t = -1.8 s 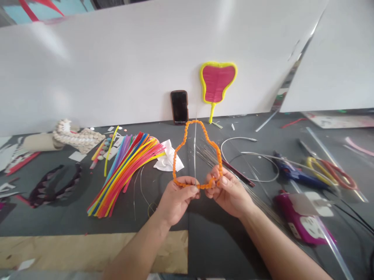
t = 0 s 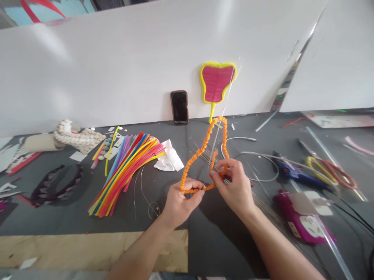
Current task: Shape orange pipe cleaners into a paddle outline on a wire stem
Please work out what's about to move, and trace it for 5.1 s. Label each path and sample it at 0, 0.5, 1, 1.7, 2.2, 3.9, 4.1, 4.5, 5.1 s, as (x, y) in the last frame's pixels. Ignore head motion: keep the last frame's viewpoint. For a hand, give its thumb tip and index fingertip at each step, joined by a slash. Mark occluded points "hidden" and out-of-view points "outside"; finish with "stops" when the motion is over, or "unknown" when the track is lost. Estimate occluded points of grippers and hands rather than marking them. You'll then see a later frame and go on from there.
orange pipe cleaner paddle outline on wire stem: (209, 159) (193, 155) (186, 152) (190, 153) (189, 150) (189, 155) (192, 155) (203, 160) (196, 160)
left hand: (202, 191)/(205, 191) (198, 186)/(197, 184) (195, 183)/(194, 179) (197, 185)/(195, 182) (197, 183)/(197, 180) (200, 183)/(199, 184) (201, 185)/(201, 186) (207, 192)/(207, 192) (194, 184)/(192, 182)
right hand: (214, 173)/(216, 165) (217, 167)/(209, 160) (208, 182)/(203, 171) (204, 180)/(203, 180) (202, 181)/(201, 177) unknown

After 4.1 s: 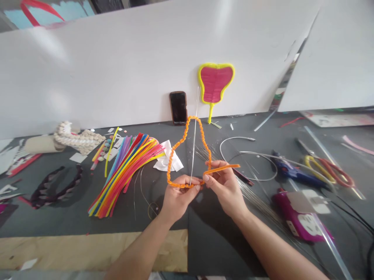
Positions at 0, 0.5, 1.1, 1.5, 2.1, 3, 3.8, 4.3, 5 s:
orange pipe cleaner paddle outline on wire stem: (191, 156) (202, 160) (195, 160) (186, 153) (183, 152) (181, 152) (198, 159) (191, 157) (180, 153)
left hand: (200, 185)/(200, 186) (206, 191)/(206, 191) (193, 183)/(191, 181) (187, 178)/(185, 176) (192, 179)/(190, 180) (189, 178)/(187, 177) (201, 192)/(204, 191) (194, 182)/(192, 182) (185, 175)/(182, 175)
right hand: (206, 176)/(212, 167) (205, 178)/(207, 167) (208, 183)/(207, 178) (202, 178)/(198, 184) (208, 182)/(203, 182) (201, 180)/(204, 168) (204, 177)/(202, 166) (205, 180)/(204, 178) (203, 182)/(199, 176)

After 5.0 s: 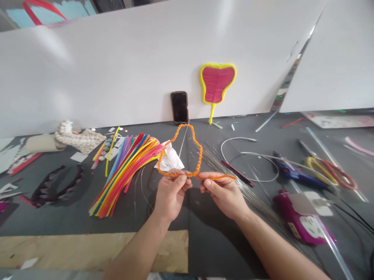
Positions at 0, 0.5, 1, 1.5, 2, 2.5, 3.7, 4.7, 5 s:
orange pipe cleaner paddle outline on wire stem: (182, 153) (179, 150) (182, 151) (185, 153) (186, 153) (194, 155) (196, 150) (201, 155) (201, 155)
left hand: (187, 176)/(183, 175) (187, 176)/(184, 175) (190, 177)/(187, 177) (191, 178)/(188, 177) (194, 181)/(186, 179) (195, 184)/(189, 178) (194, 180)/(187, 176) (199, 185)/(194, 182) (200, 186)/(195, 183)
right hand: (204, 182)/(201, 176) (205, 178)/(200, 176) (204, 180)/(203, 174) (206, 182)/(198, 178) (204, 185)/(195, 180) (214, 167)/(207, 166) (210, 172)/(203, 171) (204, 182)/(201, 183) (205, 180)/(204, 181)

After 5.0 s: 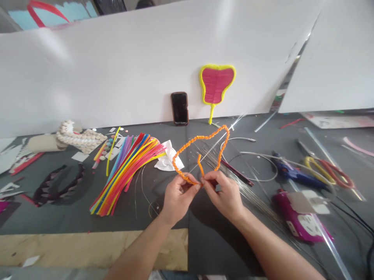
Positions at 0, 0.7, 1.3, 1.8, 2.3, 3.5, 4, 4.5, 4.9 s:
orange pipe cleaner paddle outline on wire stem: (201, 155) (198, 153) (196, 154) (200, 151) (198, 159) (196, 155) (196, 156) (194, 152) (203, 153)
left hand: (200, 185)/(195, 182) (197, 182)/(191, 178) (184, 176)/(179, 170) (184, 180)/(180, 173) (192, 179)/(185, 174) (197, 182)/(190, 180) (195, 181)/(188, 177) (190, 176)/(183, 172) (196, 183)/(190, 171)
right hand: (205, 179)/(204, 180) (202, 181)/(199, 181) (216, 174)/(211, 174) (205, 179)/(200, 178) (207, 186)/(199, 187) (207, 178)/(202, 176) (206, 181)/(201, 179) (211, 175)/(208, 165) (215, 166)/(214, 163)

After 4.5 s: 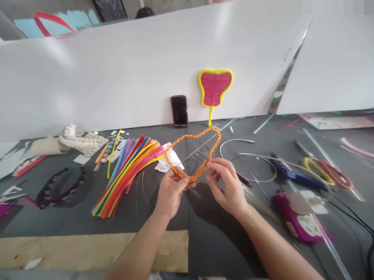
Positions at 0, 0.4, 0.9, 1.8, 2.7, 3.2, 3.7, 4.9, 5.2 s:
orange pipe cleaner paddle outline on wire stem: (193, 154) (202, 154) (201, 155) (201, 154) (198, 154) (192, 152) (191, 150) (193, 153) (193, 156)
left hand: (190, 177)/(184, 173) (196, 184)/(190, 172) (196, 181)/(191, 177) (195, 184)/(190, 179) (191, 181)/(185, 178) (189, 177)/(183, 175) (187, 176)/(182, 175) (192, 178)/(184, 178) (194, 180)/(185, 181)
right hand: (211, 177)/(208, 166) (214, 167)/(213, 164) (211, 170)/(211, 167) (206, 178)/(202, 174) (204, 178)/(203, 169) (204, 179)/(199, 179) (204, 188)/(202, 175) (208, 184)/(197, 184) (207, 184)/(197, 186)

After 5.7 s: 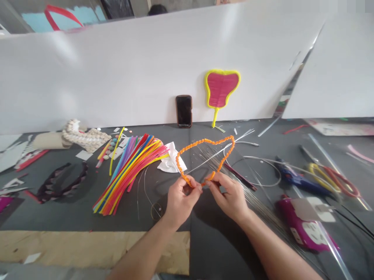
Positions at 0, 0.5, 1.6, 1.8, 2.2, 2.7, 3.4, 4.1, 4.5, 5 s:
orange pipe cleaner paddle outline on wire stem: (205, 159) (202, 158) (195, 152) (203, 154) (199, 153) (192, 151) (198, 155) (204, 159) (205, 159) (199, 154)
left hand: (202, 187)/(195, 187) (203, 186)/(194, 187) (193, 178)/(184, 178) (197, 182)/(188, 180) (194, 179)/(186, 179) (192, 176)/(183, 177) (200, 181)/(190, 182) (204, 185)/(194, 186) (203, 185)/(193, 186) (196, 179)/(187, 179)
right hand: (210, 181)/(207, 183) (209, 181)/(205, 180) (214, 176)/(212, 168) (211, 177)/(211, 160) (209, 178)/(204, 179) (209, 178)/(202, 178) (211, 177)/(209, 175) (213, 173)/(214, 164) (214, 174)/(214, 172) (209, 178)/(207, 172)

